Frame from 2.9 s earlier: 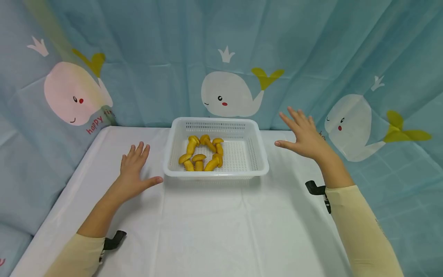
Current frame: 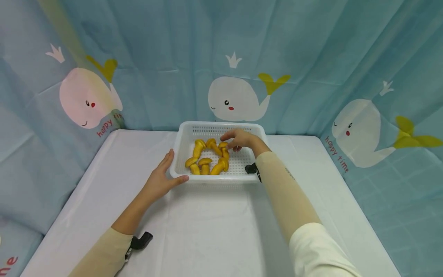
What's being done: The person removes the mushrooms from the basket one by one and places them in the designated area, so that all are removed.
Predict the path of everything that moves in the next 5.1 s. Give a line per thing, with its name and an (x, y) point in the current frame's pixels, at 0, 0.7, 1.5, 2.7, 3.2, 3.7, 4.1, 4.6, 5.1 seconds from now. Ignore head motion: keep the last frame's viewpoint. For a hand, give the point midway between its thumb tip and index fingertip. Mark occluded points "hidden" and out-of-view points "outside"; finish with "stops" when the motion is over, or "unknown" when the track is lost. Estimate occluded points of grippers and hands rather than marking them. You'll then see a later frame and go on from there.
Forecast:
yellow mushroom: (224, 150) (225, 150) (232, 136) (273, 142) (281, 151) (278, 155) (277, 158) stops
right hand: (218, 144) (218, 146) (225, 131) (268, 135) (276, 145) (274, 150) (273, 153) (276, 147) (276, 133)

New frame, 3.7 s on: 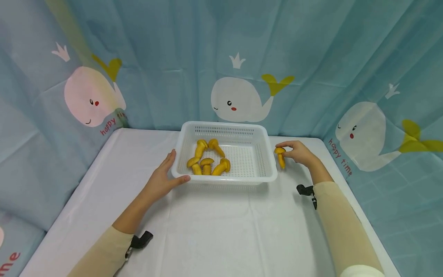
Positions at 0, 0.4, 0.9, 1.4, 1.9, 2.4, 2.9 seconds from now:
right hand: (277, 151) (275, 154) (278, 148) (279, 135) (267, 124) (251, 118) (232, 120)

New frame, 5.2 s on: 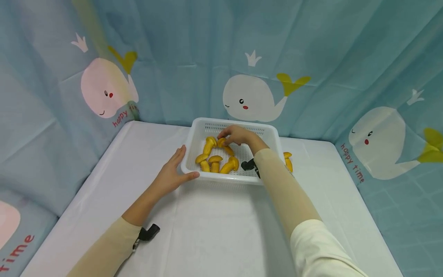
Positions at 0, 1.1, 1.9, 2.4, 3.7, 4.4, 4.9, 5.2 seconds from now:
yellow mushroom: (225, 146) (224, 137) (238, 135) (259, 137) (310, 150) (305, 159) stops
right hand: (215, 142) (215, 130) (231, 125) (253, 126) (306, 139) (300, 150) stops

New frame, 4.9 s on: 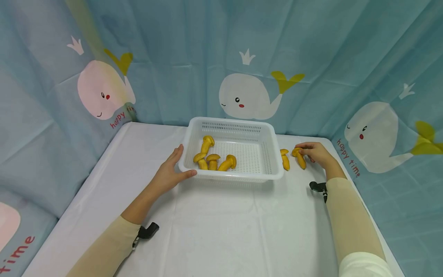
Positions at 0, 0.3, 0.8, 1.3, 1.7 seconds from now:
right hand: (295, 149) (296, 147) (300, 130) (292, 114) (274, 103)

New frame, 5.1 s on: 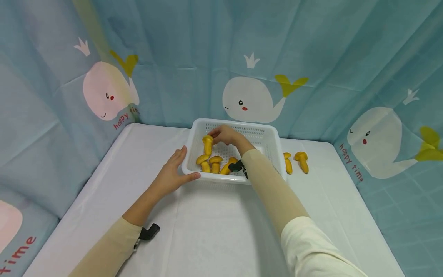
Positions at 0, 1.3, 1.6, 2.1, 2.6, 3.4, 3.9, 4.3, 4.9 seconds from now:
yellow mushroom: (208, 144) (218, 128) (236, 128) (271, 134) (301, 144) (320, 154) (321, 161) stops
right hand: (205, 140) (214, 120) (232, 119) (266, 125) (297, 134) (318, 146) (318, 153) stops

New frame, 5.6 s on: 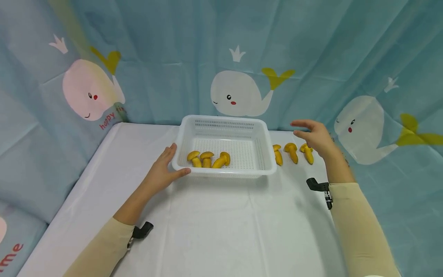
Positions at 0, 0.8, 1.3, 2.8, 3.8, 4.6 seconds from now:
yellow mushroom: (221, 159) (221, 159) (221, 159) (222, 159) (222, 154) (233, 147)
right hand: (289, 126) (243, 132) (224, 139) (219, 156) (218, 146) (229, 139)

